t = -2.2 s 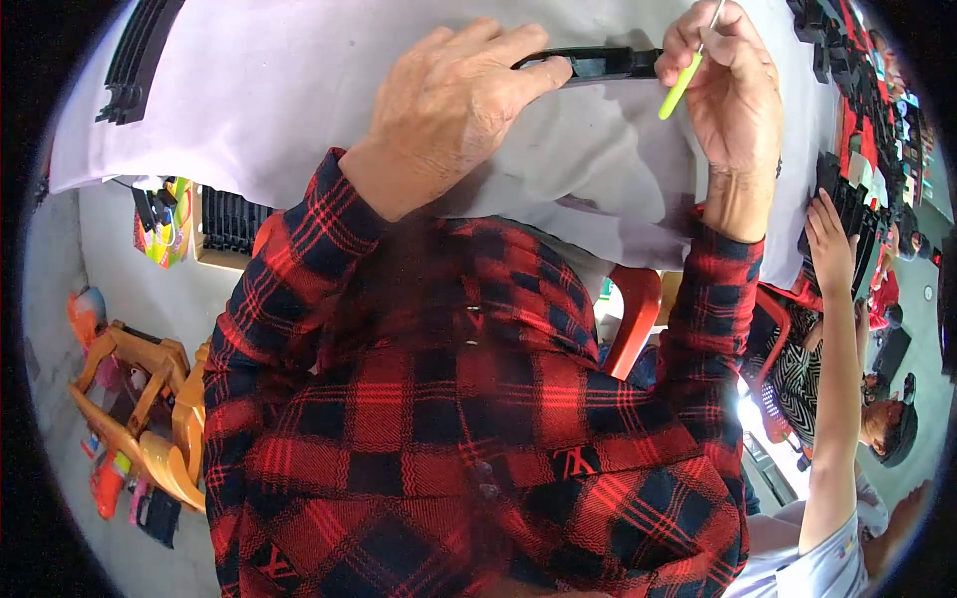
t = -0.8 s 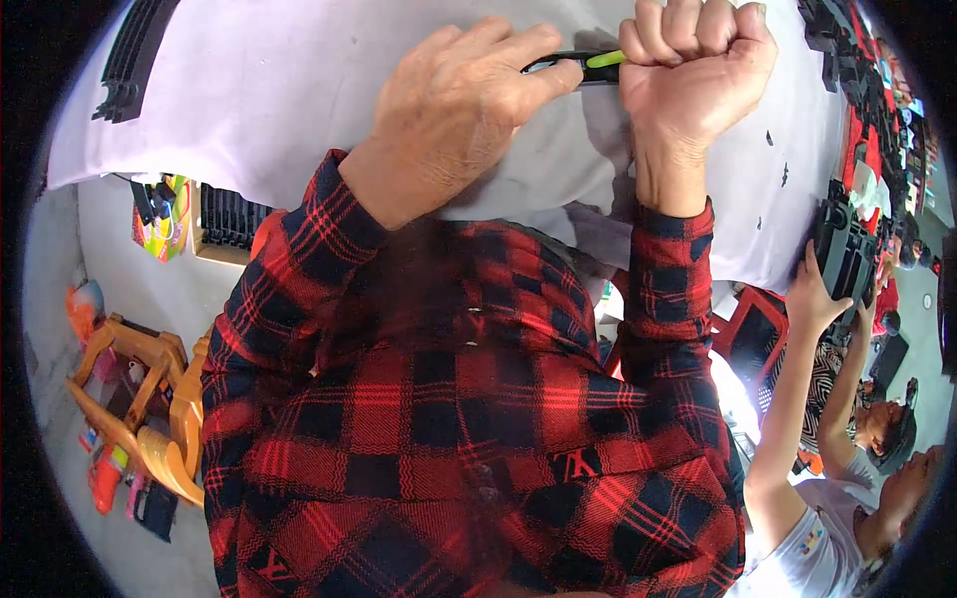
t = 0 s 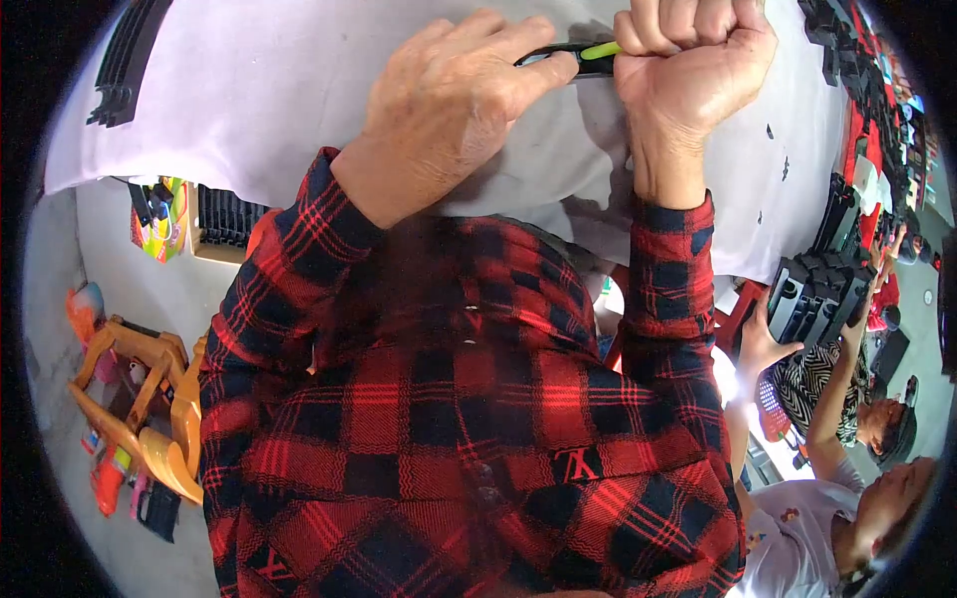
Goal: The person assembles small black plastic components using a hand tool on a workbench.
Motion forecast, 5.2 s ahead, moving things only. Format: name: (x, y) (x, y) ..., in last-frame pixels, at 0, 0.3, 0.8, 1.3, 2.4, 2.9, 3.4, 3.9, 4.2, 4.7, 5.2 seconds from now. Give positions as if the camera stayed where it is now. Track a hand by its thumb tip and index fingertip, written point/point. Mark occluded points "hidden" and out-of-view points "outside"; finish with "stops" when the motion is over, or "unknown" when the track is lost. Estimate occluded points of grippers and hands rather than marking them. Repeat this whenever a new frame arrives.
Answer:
long black plastic part: (556, 58) (554, 59) (540, 62) (552, 62) (551, 61) (550, 63) (546, 63) (538, 55) (534, 48) (559, 50) (542, 47)
green-handled pick tool: (612, 49) (611, 51) (611, 55) (610, 59) (605, 54) (602, 54) (597, 52) (594, 46) (635, 57) (707, 86) hidden
left hand: (524, 90)/(564, 65) (526, 92)/(566, 65) (515, 91)/(551, 70) (516, 92)/(554, 69) (518, 91)/(554, 71) (520, 91)/(554, 72) (518, 93)/(555, 72) (511, 84)/(561, 63) (519, 77)/(555, 61) (522, 77)/(564, 29) (491, 79)/(506, 27)

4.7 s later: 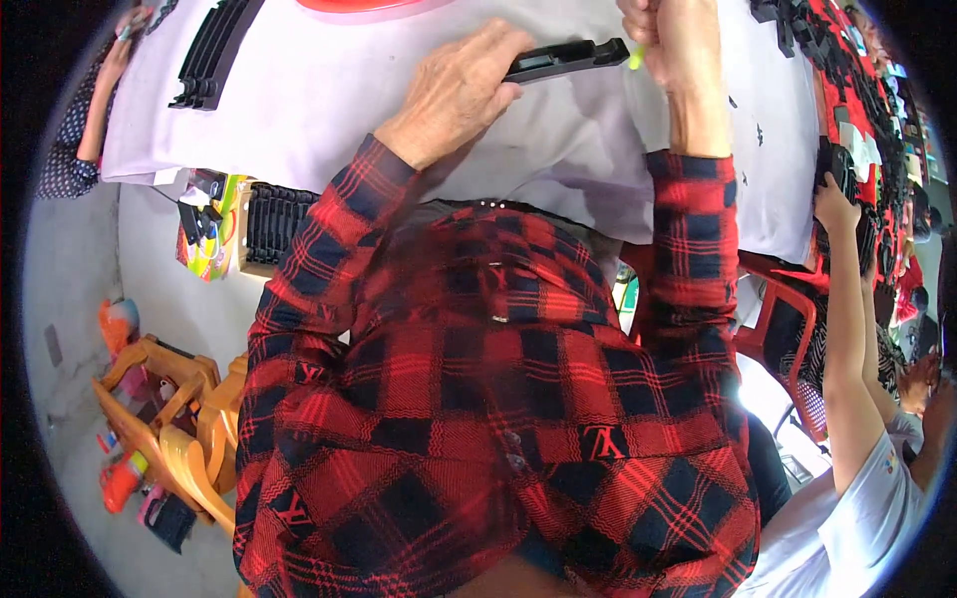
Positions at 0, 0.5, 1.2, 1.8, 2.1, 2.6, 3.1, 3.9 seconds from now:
long black plastic part: (538, 63) (529, 63) (533, 71) (535, 71) (533, 69) (529, 68) (505, 73) (502, 64)
green-handled pick tool: (639, 55) hidden hidden hidden (617, 163) hidden hidden hidden
left hand: (516, 88)/(537, 46) (493, 91)/(498, 51) (487, 89)/(484, 48) stops
right hand: outside (553, 70)/(555, 37) (562, 80)/(577, 48) (539, 107)/(555, 76) (541, 104)/(552, 76) (559, 90)/(568, 61) (530, 85)/(507, 66) (530, 57)/(516, 28)

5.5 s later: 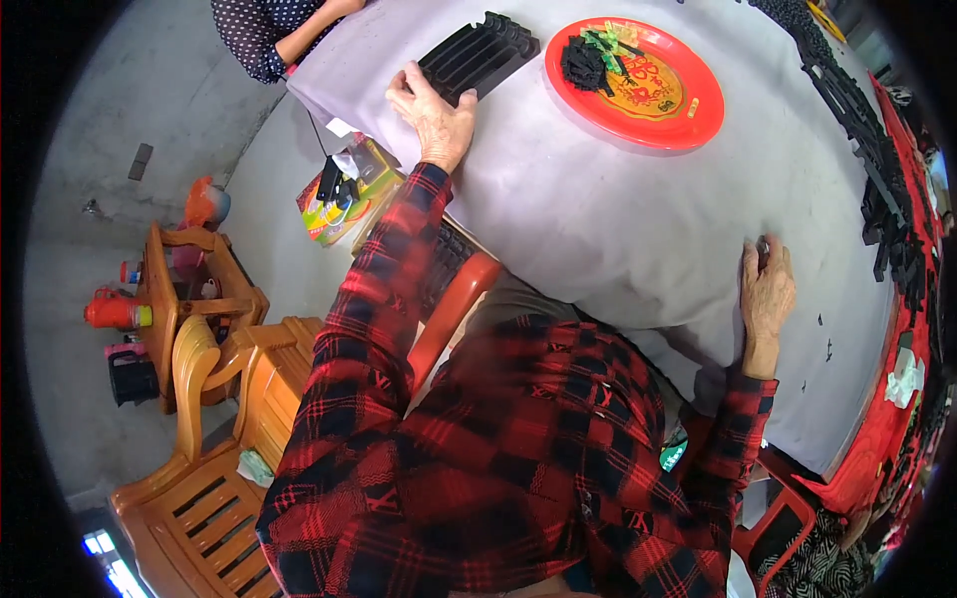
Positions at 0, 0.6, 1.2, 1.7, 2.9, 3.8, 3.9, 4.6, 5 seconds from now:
stack of black plastic parts: (471, 60) (471, 60) (481, 57) (486, 55) hidden hidden hidden (425, 242) (434, 266)
left hand: (471, 93)/(416, 60) (419, 54)/(388, 75) (469, 52)/(433, 28) (491, 65)/(467, 33) unknown
right hand: (750, 243)/(767, 235) (751, 243)/(767, 236) (753, 244)/(769, 237) (753, 245)/(767, 237) (768, 243)/(785, 238) (777, 249)/(791, 247) stops

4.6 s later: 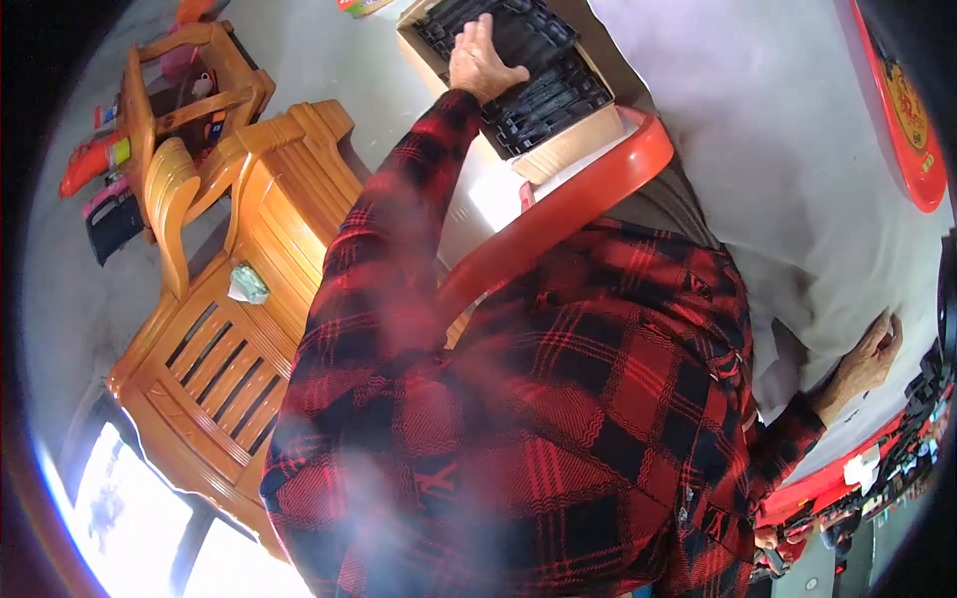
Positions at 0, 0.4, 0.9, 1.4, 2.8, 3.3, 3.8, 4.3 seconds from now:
stack of black plastic parts: (511, 36) (514, 66) (526, 66) (529, 61) hidden hidden hidden hidden
left hand: (520, 70)/(484, 17) (536, 96)/(513, 40) (535, 96)/(515, 43) (534, 100)/(519, 51) (776, 112)/(802, 109) (772, 105)/(799, 102) (772, 103)/(798, 102) (864, 148)/(889, 146)
right hand: (888, 311)/(891, 313) (887, 309)/(892, 313) (888, 311)/(891, 312) (882, 308)/(890, 312) (871, 285)/(881, 285) (870, 280)/(876, 280) (869, 277)/(873, 284) (880, 275)/(882, 276)

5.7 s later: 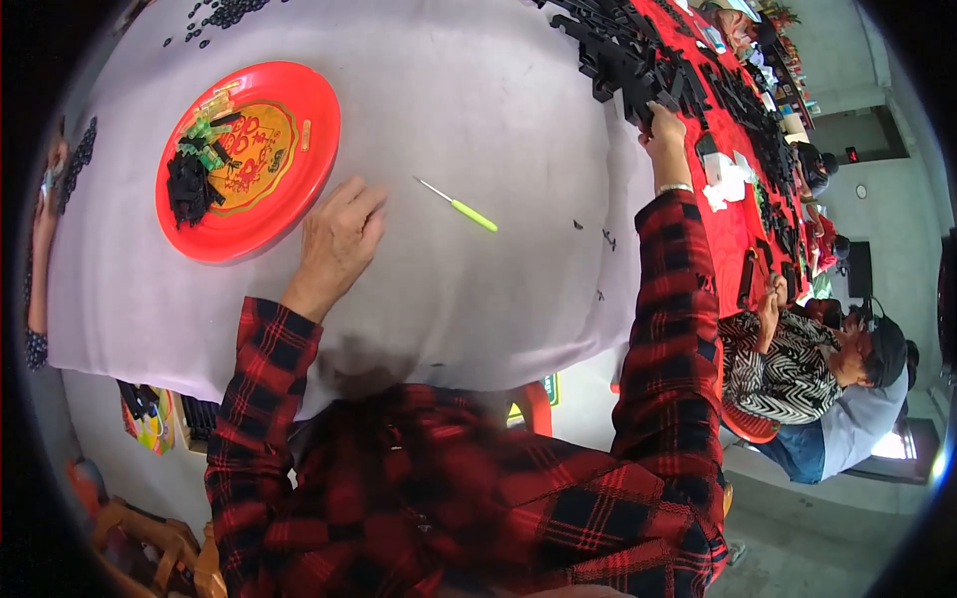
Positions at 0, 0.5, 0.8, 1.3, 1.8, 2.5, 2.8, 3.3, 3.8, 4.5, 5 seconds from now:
long black plastic part: (640, 102) (559, 181) (540, 188) (378, 299) (376, 274) (375, 271) (373, 272) (369, 272) stops
small green-backed strip: (305, 135) (305, 135) (305, 135) (305, 135) (305, 135) (305, 135) (305, 135) (329, 114) (317, 124) (385, 267) (366, 275)
left hand: (376, 213)/(380, 193) (371, 200)/(375, 180) (372, 259)/(372, 238) (316, 269)/(354, 258) (324, 292)/(322, 240) (333, 287)/(319, 249) (340, 286)/(324, 248) (344, 291)/(331, 254) (348, 289)/(335, 252) (356, 277)/(350, 246) (357, 279)/(349, 241)
right hand: (644, 99)/(645, 107) (591, 192)/(585, 186) (578, 191)/(576, 182) (456, 331)/(441, 308) (433, 295)/(436, 259) (453, 252)/(459, 223) (378, 170)/(376, 148) (316, 126)/(325, 98) (325, 128)/(317, 115) (410, 267)/(396, 255) (393, 271)/(378, 266)

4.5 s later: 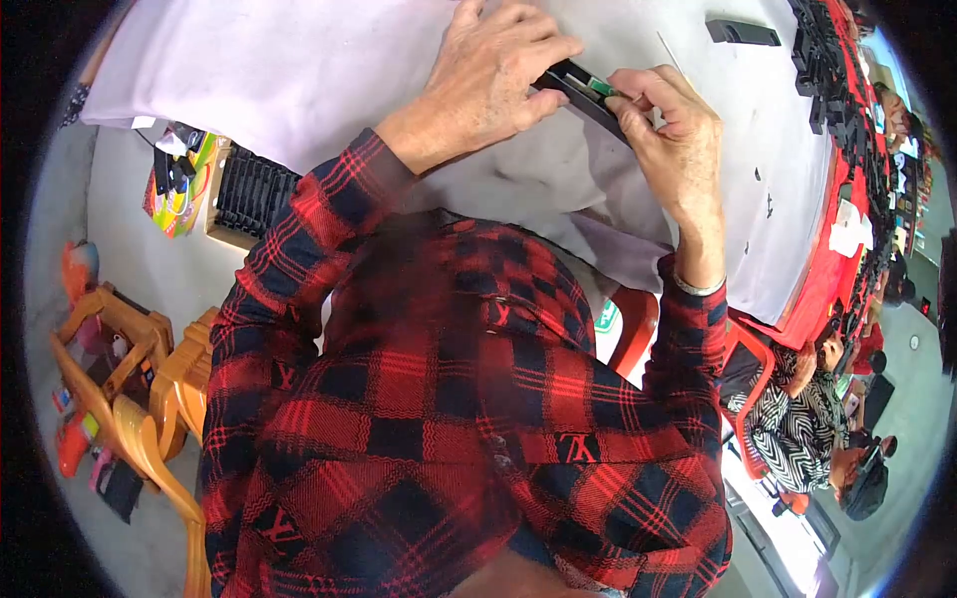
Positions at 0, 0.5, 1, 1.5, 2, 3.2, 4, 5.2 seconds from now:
small green-backed strip: (601, 87) (583, 79) (585, 80) (584, 78) (586, 90) (585, 91) (589, 91) (553, 79)
left hand: (553, 81)/(580, 44) (553, 84)/(578, 40) (552, 96)/(571, 56) (556, 98)/(572, 57) (549, 99)/(568, 59) (547, 100)/(570, 58) unknown
right hand: (618, 105)/(614, 84) (606, 96)/(599, 80) (610, 89)/(605, 73) (607, 85)/(599, 68) (630, 88)/(631, 70) (581, 69)/(566, 64) (561, 77)/(552, 70) (553, 76)/(528, 48)

